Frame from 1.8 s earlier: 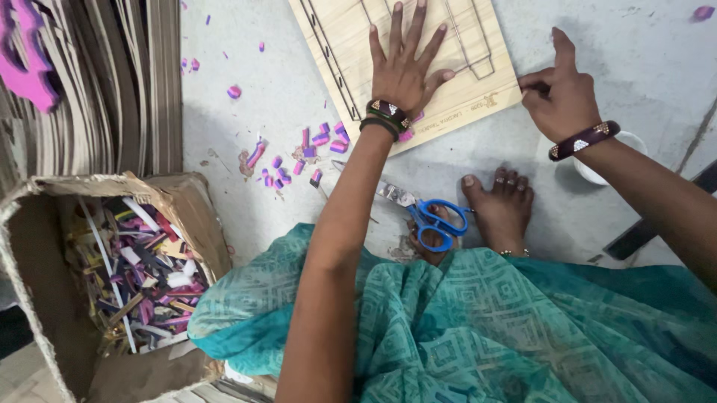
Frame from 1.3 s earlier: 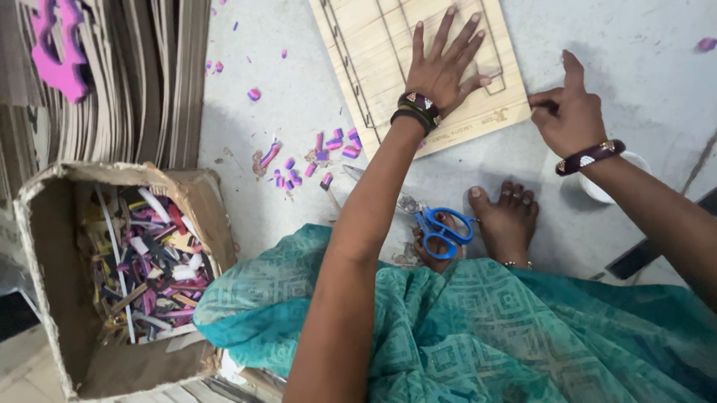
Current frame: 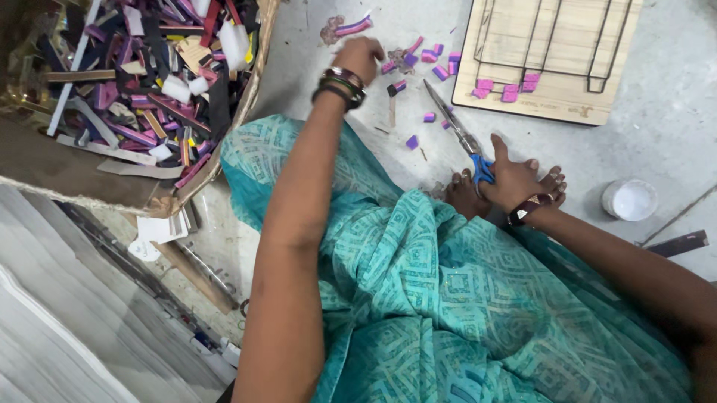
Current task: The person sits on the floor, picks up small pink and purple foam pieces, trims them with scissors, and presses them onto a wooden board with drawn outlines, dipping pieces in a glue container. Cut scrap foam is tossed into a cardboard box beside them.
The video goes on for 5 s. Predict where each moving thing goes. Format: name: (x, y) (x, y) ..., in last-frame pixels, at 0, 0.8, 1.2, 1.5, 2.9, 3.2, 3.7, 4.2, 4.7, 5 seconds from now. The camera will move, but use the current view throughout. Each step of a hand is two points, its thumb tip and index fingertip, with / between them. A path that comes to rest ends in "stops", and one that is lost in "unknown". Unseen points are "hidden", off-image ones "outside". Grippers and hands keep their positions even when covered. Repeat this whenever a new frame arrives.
blue-handled scissors: (469, 146) (538, 181) stops
white glue container: (630, 200) (630, 200) (630, 200) (630, 200) (659, 128) stops
small pink and purple foam piece: (412, 142) (426, 128) (434, 119) (521, 82) (520, 90) (520, 95) (533, 63) (533, 48) (523, 51) (518, 49)
left hand: (375, 52)/(387, 52) (416, 151)/(411, 134) (436, 129)/(446, 118) (502, 88)/(521, 66) (502, 105)/(512, 85) (504, 105)/(518, 87) (516, 72)/(528, 50) (518, 56)/(533, 29) (505, 61)/(519, 37) (499, 59)/(513, 35)
right hand: (481, 186)/(495, 134) (551, 232)/(566, 184) (558, 214)/(573, 169) (614, 240)/(681, 188) (640, 165)/(656, 144) (636, 172)/(638, 159) (547, 110)/(575, 45) (547, 94)/(545, 40) (551, 82)/(531, 39) (563, 72)/(553, 19)

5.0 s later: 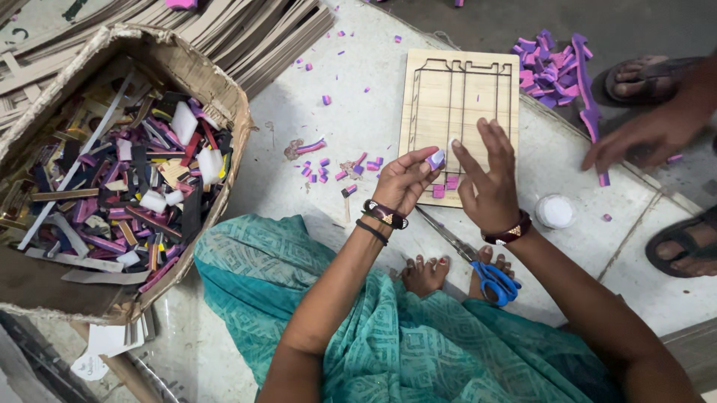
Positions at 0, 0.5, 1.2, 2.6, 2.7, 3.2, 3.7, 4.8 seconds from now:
small pink and purple foam piece: (436, 160) (433, 160) (389, 162) (401, 158) stops
left hand: (426, 167)/(433, 150) (423, 171)/(429, 152) (383, 173)/(381, 158) (386, 177)/(393, 155) (385, 177)/(392, 155) (387, 175)/(393, 153) (343, 138)/(346, 134) (383, 165)/(387, 158)
right hand: (470, 175)/(452, 142) (460, 190)/(441, 156) (491, 270)/(496, 232) (479, 305)/(481, 261) (480, 305)/(481, 261) (482, 304)/(483, 260) (484, 278)/(484, 235) (482, 282)/(482, 241)

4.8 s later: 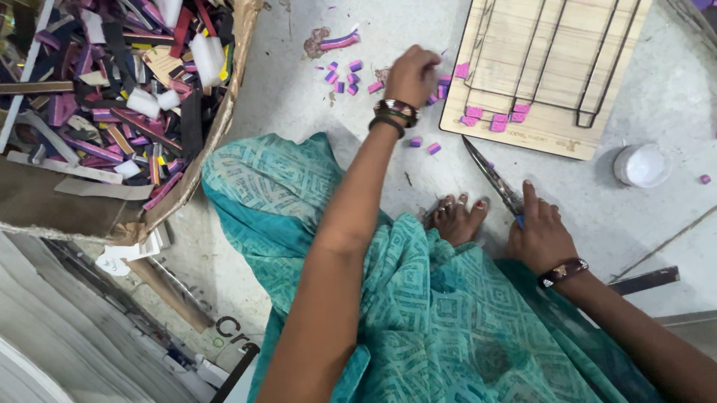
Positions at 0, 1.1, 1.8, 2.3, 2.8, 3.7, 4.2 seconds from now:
small pink and purple foam piece: hidden hidden (425, 24) (504, 22) (586, 25) (507, 85) (486, 98)
left hand: (428, 71)/(435, 62) (367, 43)/(376, 37) (417, 31)/(422, 5) (478, 5)/outside (538, 8)/outside (475, 101)/(487, 75) (449, 118)/(461, 94)
right hand: (517, 227)/(530, 182) (522, 237)/(532, 192) (498, 127)/(532, 48) (522, 107)/(558, 1) (563, 107)/(604, 7) (533, 130)/(521, 76) (479, 159)/(475, 109)

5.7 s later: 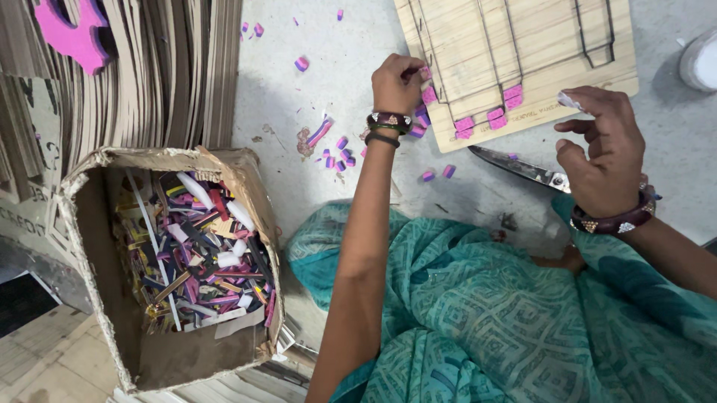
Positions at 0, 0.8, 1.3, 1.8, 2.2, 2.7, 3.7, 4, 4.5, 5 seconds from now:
blue-handled scissors: (556, 180) (556, 180) (538, 168) (571, 168) (574, 176) (559, 193) (534, 191) stops
left hand: (417, 72)/(422, 62) (351, 94)/(347, 85) (345, 135)/(344, 129) (375, 127)/(377, 120) (415, 123)/(414, 105) (434, 134)/(431, 122) (446, 161)/(446, 137) (453, 151)/(456, 129) (440, 149)/(446, 129) (441, 155)/(446, 134)
right hand: (561, 140)/(567, 103) (579, 145)/(579, 102) (561, 169)/(548, 127) (605, 180)/(600, 121) (610, 191)/(608, 128) (597, 188)/(582, 149) (690, 84)/(705, 65) (698, 95)/(716, 70) (541, 165)/(532, 139) (501, 197)/(482, 157)

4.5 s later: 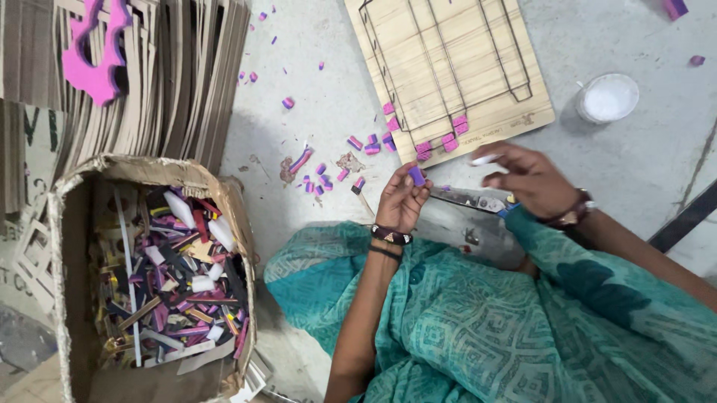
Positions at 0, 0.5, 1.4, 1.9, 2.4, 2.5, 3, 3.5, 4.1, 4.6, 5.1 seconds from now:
small pink and purple foam piece: (417, 176) (418, 181) (423, 186) (420, 184) (373, 77) stops
left hand: (409, 180)/(414, 163) (410, 185)/(414, 168) (419, 193)/(421, 173) (415, 193)/(418, 174) (379, 93)/(370, 81) (379, 91)/(371, 78) (371, 89)/(372, 77) (370, 120)/(369, 105) (381, 119)/(378, 106) (383, 110)/(385, 103) (345, 133)/(342, 120)
right hand: (493, 184)/(483, 162) (463, 213)/(443, 178) (465, 212)/(430, 196) (477, 180)/(449, 148) (486, 187)/(471, 147) (487, 189)/(473, 149) (487, 189)/(473, 149) (499, 183)/(487, 146) (501, 184)/(487, 148) (498, 184)/(486, 149) (519, 202)/(506, 170)

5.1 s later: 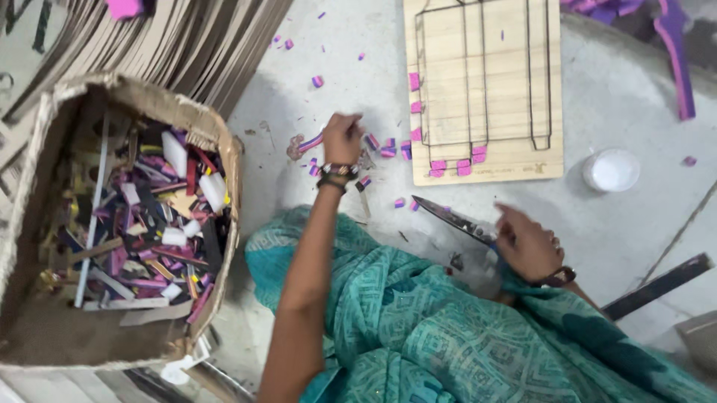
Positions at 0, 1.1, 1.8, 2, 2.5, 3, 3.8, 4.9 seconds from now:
blue-handled scissors: (485, 235) (495, 233) (489, 234) (471, 226) (460, 225) (440, 221) stops
small pink and purple foam piece: hidden (352, 169) (352, 169) (352, 169) (349, 156) (397, 186) (405, 187) (408, 57)
left hand: (359, 129)/(361, 115) (334, 138)/(330, 137) (313, 144)/(313, 144) (347, 157)/(351, 149) (354, 160)/(356, 149) (394, 191)/(400, 177) (398, 190)/(403, 177) (403, 57)/(401, 55)
right hand: (503, 241)/(499, 209) (546, 263)/(530, 209) (521, 274)/(507, 220) (504, 271)/(494, 215) (478, 263)/(475, 212) (450, 235)/(442, 183) (452, 236)/(421, 214) (475, 234)/(464, 202)

